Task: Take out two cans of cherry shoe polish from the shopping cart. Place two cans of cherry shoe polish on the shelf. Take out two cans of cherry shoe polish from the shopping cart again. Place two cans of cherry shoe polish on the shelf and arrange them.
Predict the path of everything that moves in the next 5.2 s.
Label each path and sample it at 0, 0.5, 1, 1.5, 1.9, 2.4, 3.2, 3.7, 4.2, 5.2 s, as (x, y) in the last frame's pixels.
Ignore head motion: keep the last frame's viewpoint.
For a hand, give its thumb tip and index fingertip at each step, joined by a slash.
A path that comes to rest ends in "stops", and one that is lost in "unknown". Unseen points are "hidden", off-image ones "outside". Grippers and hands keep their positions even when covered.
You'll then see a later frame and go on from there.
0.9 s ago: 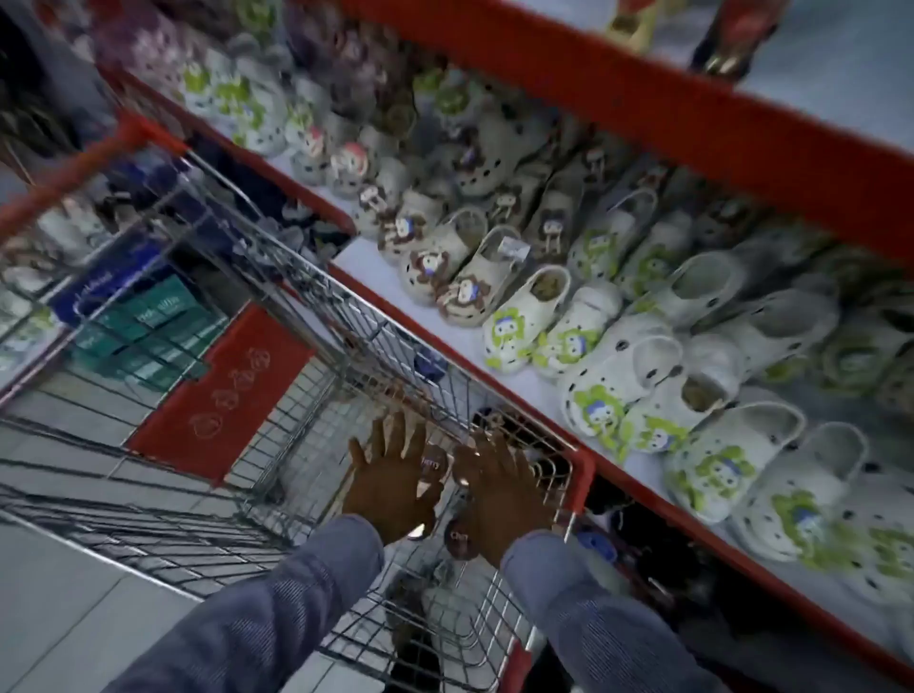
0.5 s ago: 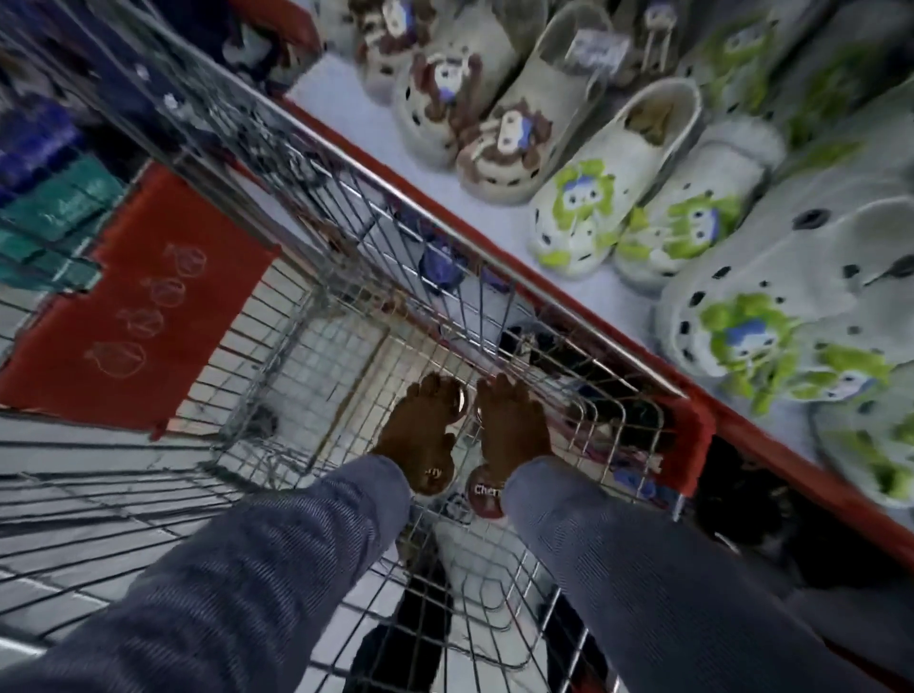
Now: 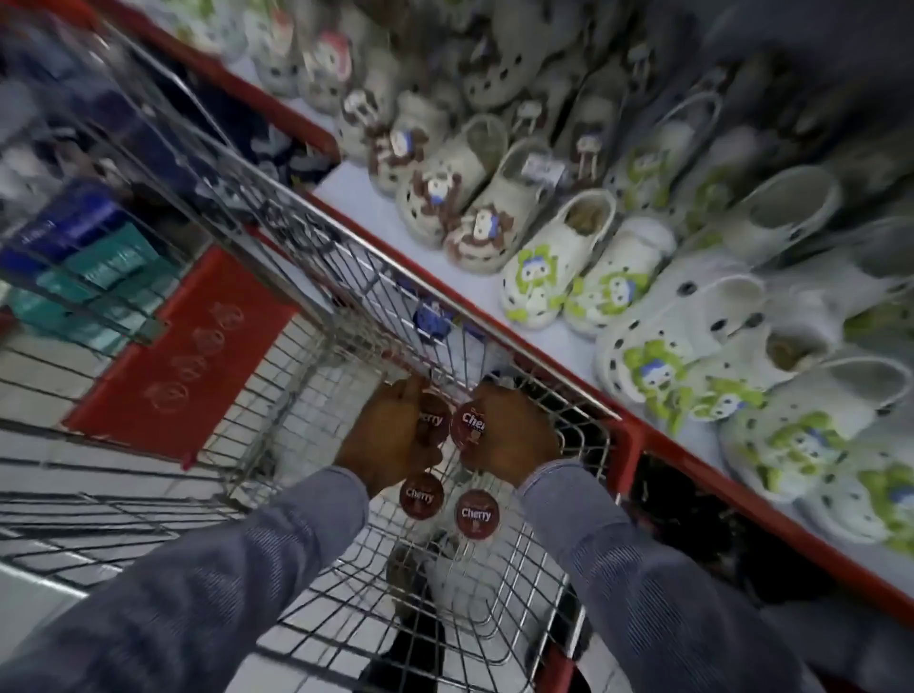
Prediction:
round Cherry shoe polish tin: (428, 420) hidden hidden outside outside stops
round Cherry shoe polish tin: (471, 424) outside hidden outside outside stops
round Cherry shoe polish tin: (421, 494) (421, 494) (421, 494) (421, 494) (421, 494) (421, 494) (429, 448) (439, 393) hidden outside
round Cherry shoe polish tin: (477, 513) (477, 513) (477, 513) (477, 513) (477, 513) (477, 513) (513, 457) (556, 390) hidden outside

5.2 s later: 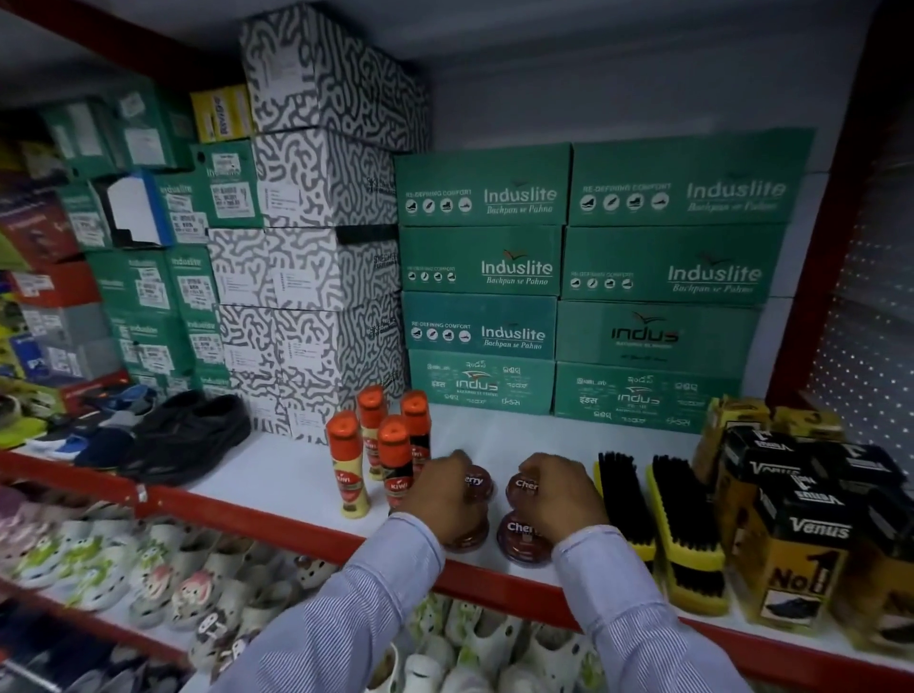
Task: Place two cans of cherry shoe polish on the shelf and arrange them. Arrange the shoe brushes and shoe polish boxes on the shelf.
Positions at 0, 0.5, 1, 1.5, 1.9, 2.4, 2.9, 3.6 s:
round Cherry shoe polish tin: (524, 539) (524, 539) (524, 539) (518, 534) (517, 533) (517, 535) (529, 539) (549, 547)
left hand: (483, 499)/(468, 478) (488, 481)/(465, 477) (493, 485)/(466, 480) (484, 521)/(468, 514) (486, 527)/(470, 518) (487, 527)/(472, 517) (598, 523)/(617, 482) (690, 538)/(745, 458)
right hand: (517, 492)/(519, 476) (517, 478)/(520, 490) (509, 483)/(514, 494) (508, 530)/(517, 534) (504, 531)/(517, 539) (506, 531)/(518, 541) (672, 513)/(644, 481) (815, 491)/(799, 435)

